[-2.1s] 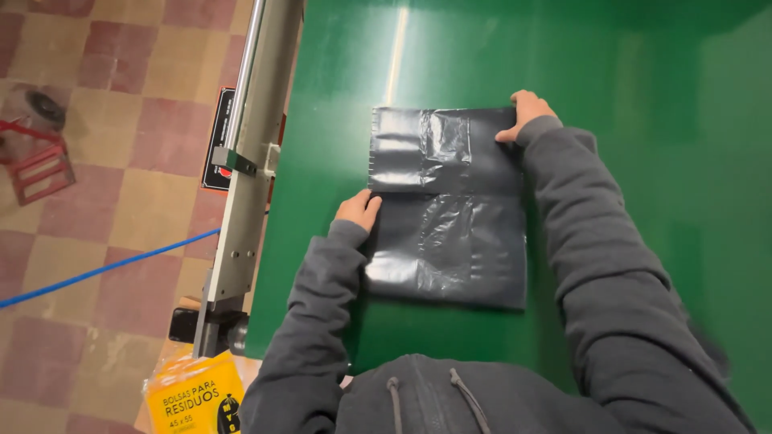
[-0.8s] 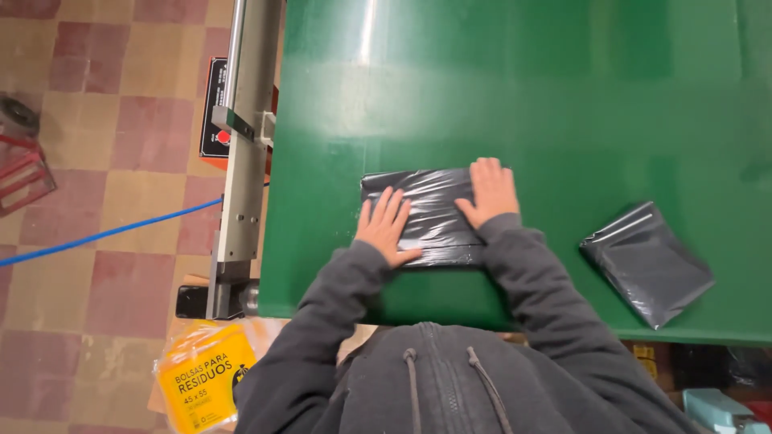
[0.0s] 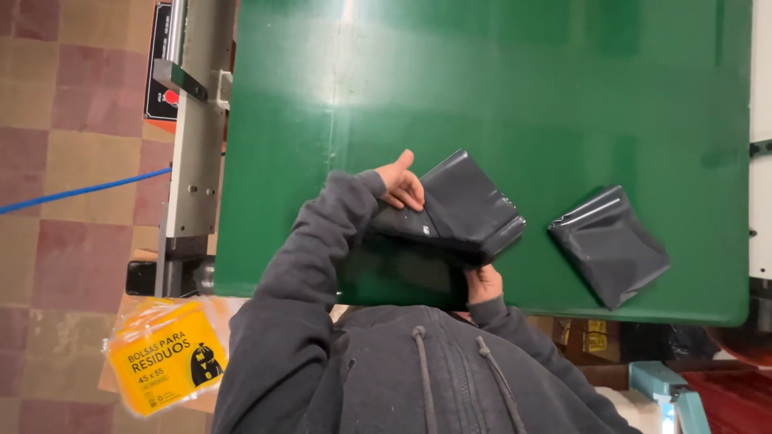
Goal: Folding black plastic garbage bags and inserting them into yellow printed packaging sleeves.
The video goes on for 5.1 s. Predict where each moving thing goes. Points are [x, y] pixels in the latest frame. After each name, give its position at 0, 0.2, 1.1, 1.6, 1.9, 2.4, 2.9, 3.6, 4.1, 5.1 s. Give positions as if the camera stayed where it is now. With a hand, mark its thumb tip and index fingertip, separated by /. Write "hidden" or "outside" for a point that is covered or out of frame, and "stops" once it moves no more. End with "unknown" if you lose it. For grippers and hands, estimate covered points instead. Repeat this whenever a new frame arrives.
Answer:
black garbage bag bundle: [458, 211] [474, 218] [440, 209] [445, 215] [450, 238] [454, 266] [401, 276] [392, 264] [405, 262] [302, 286]
yellow printed packaging sleeve: [166, 358] [166, 358] [155, 366] [174, 362] [169, 316] [335, 174] [338, 178] [352, 175] [390, 179] [250, 275]
left hand: [413, 155]/[421, 196] [442, 192]/[431, 184] [218, 349]/[204, 351] [205, 342]/[204, 342] [216, 309]/[214, 306] [382, 218]/[375, 212] [396, 215]/[390, 208] [334, 243]/[328, 242] [356, 230]/[357, 234] [246, 395]/[260, 403]
right hand: [467, 268]/[463, 254] [489, 264]/[491, 247] [447, 193]/[455, 182] [453, 205]/[455, 201] [469, 224]/[462, 212] [482, 256]/[473, 240] [413, 262]/[417, 238] [413, 209]/[417, 215] [447, 225]/[448, 231] [294, 204]/[322, 225]

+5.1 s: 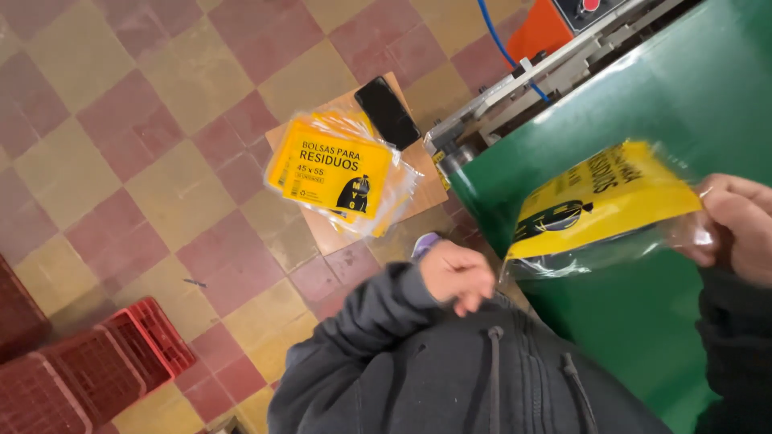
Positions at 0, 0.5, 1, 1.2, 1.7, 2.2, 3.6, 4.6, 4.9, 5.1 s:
black garbage bag bundle: hidden hidden outside outside outside outside [683, 399] outside outside outside
yellow printed packaging sleeve: [603, 205] [596, 220] [607, 214] stops
yellow printed packaging sleeve: [334, 172] [329, 166] [335, 161] [448, 143] [767, 307] [750, 301] outside [692, 368] outside outside
left hand: [487, 278]/[485, 292] [378, 184]/[370, 181] [341, 159]/[345, 141] [471, 168]/[470, 168] [756, 384]/[771, 381] outside [750, 391]/[764, 391] [623, 380]/[629, 376] [769, 410]/outside outside
right hand: [709, 195]/[712, 234] [681, 265]/[668, 274] outside outside outside outside [672, 386]/[684, 383] [638, 433]/outside outside outside

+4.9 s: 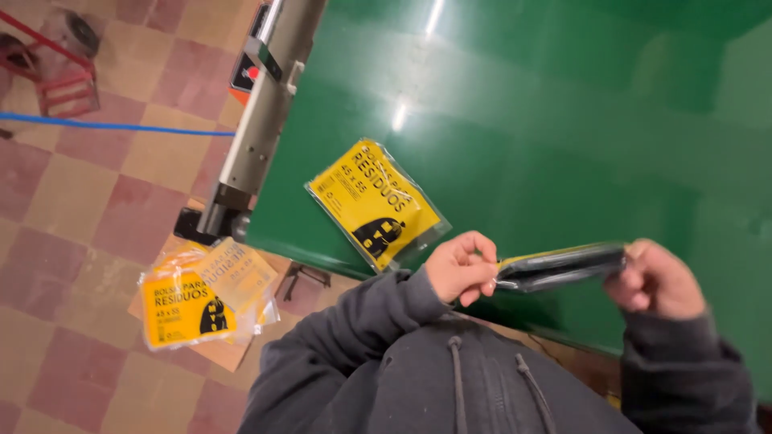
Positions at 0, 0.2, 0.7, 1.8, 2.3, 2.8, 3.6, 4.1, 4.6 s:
black garbage bag bundle: [562, 270] [474, 206] hidden hidden hidden hidden hidden hidden hidden
yellow printed packaging sleeve: [375, 204] [375, 204] hidden [341, 203] [457, 421] outside outside outside outside
yellow printed packaging sleeve: [562, 260] [479, 195] [365, 202] [363, 193] outside outside outside outside outside
left hand: [492, 275]/[490, 263] [392, 218]/[383, 207] [369, 224]/[364, 212] [396, 219]/[366, 168] outside outside outside outside outside
right hand: [638, 258]/[641, 272] [571, 169]/[572, 195] [437, 222]/[442, 222] [411, 206]/[417, 207] outside outside outside outside outside

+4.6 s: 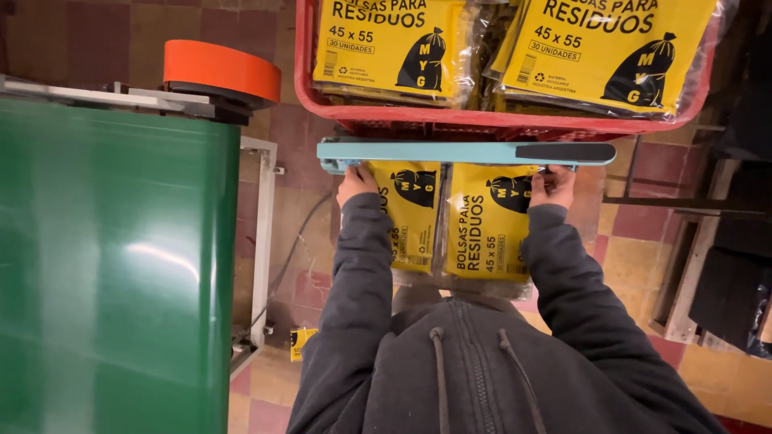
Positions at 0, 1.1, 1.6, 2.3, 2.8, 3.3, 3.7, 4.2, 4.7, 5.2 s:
yellow printed packaging sleeve: [492, 224] [490, 223] [485, 226] [466, 222] [466, 222] [466, 222] [474, 214] [463, 219] [465, 240] [495, 228]
yellow printed packaging sleeve: [405, 217] [398, 210] [397, 211] [390, 207] [389, 205] [386, 207] [388, 210] [388, 210] [403, 201] [424, 208]
teal heat sealer: [464, 153] [455, 150] [427, 154] [402, 154] [395, 156] [393, 155] [393, 156] [389, 157] [416, 181] [402, 198]
left hand: [363, 162]/[360, 169] [474, 223]/[466, 183] [473, 221]/[463, 184] [433, 216]/[398, 183] [432, 216]/[396, 184] [423, 219]/[377, 198] [527, 235]/[501, 189] [522, 240]/[497, 192] [392, 208]/[342, 193] [398, 210]/[383, 198]
right hand: [538, 173]/[552, 166] [488, 150]/[484, 132] [483, 155]/[478, 143] [482, 155]/[479, 141] [482, 156]/[478, 141] [480, 154]/[476, 140] [479, 154]/[475, 139] [477, 154]/[472, 139] [486, 182]/[480, 181] [508, 211]/[513, 197]

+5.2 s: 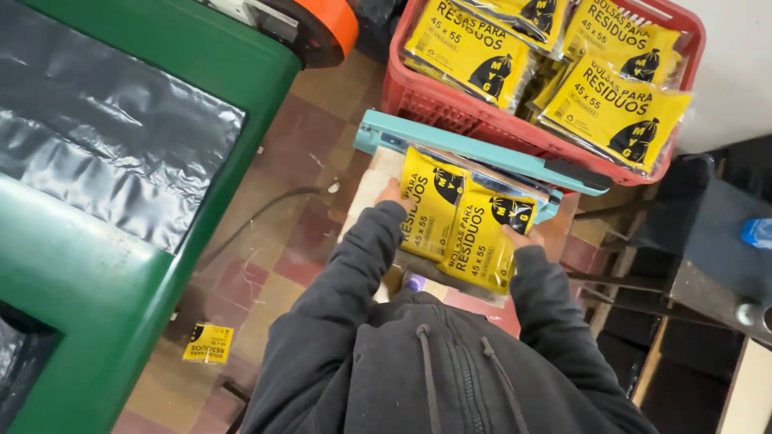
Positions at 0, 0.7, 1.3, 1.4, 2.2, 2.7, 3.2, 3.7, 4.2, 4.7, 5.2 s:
yellow printed packaging sleeve: [487, 239] [432, 236] [554, 106] [626, 32] hidden hidden hidden hidden hidden hidden hidden
yellow printed packaging sleeve: [431, 205] [412, 226] [537, 98] [623, 16] hidden hidden hidden hidden hidden hidden hidden
black garbage bag bundle: [22, 359] [22, 359] [22, 359] [22, 359] outside outside outside [9, 286] [21, 319] [37, 326] [55, 318]
left hand: [412, 197]/[399, 184] [401, 225]/[384, 204] [436, 178]/[424, 139] [397, 196]/[384, 169] [41, 364]/outside [16, 400]/outside outside outside outside outside [5, 406]/[22, 387]
right hand: [503, 226]/[507, 217] [433, 213]/[441, 200] [576, 116]/[592, 86] [662, 40]/[687, 9] [106, 273]/[104, 266] outside/[22, 314] outside outside outside outside [92, 364]/[75, 363]

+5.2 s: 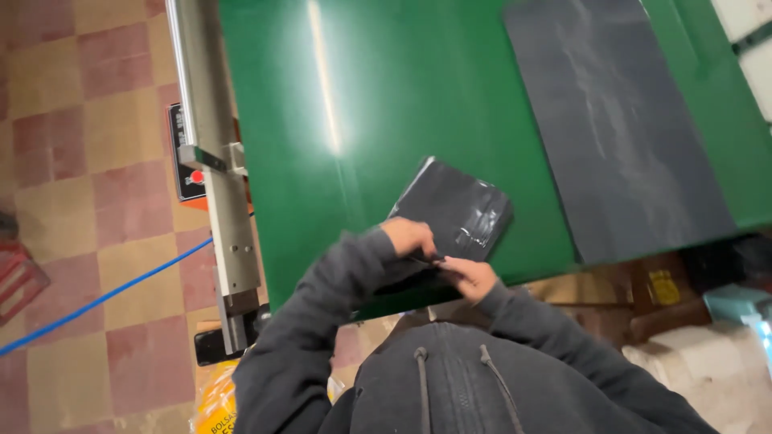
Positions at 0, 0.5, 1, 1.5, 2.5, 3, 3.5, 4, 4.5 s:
black garbage bag bundle: [446, 217] [460, 212] [451, 209] [451, 209] [451, 209] [451, 209] [451, 209] [451, 209] [423, 195]
black garbage bag bundle: [613, 121] [616, 130] [631, 123] [595, 104] [599, 152] [626, 162] [627, 177] [616, 193] [472, 221]
left hand: [425, 262]/[428, 255] [461, 211]/[453, 201] [606, 238]/[617, 220] [566, 115]/[551, 116] [515, 125]/[507, 124] [619, 218]/[605, 213] [630, 161]/[604, 145] [625, 199]/[608, 189] [439, 196]/[405, 189]
right hand: [450, 275]/[443, 262] [672, 215]/[709, 208] [738, 195]/[764, 177] [674, 36]/[695, 3] [695, 158]/[682, 145] [620, 220]/[616, 192] [645, 193]/[644, 222] [640, 189]/[633, 143] [463, 200]/[462, 179]

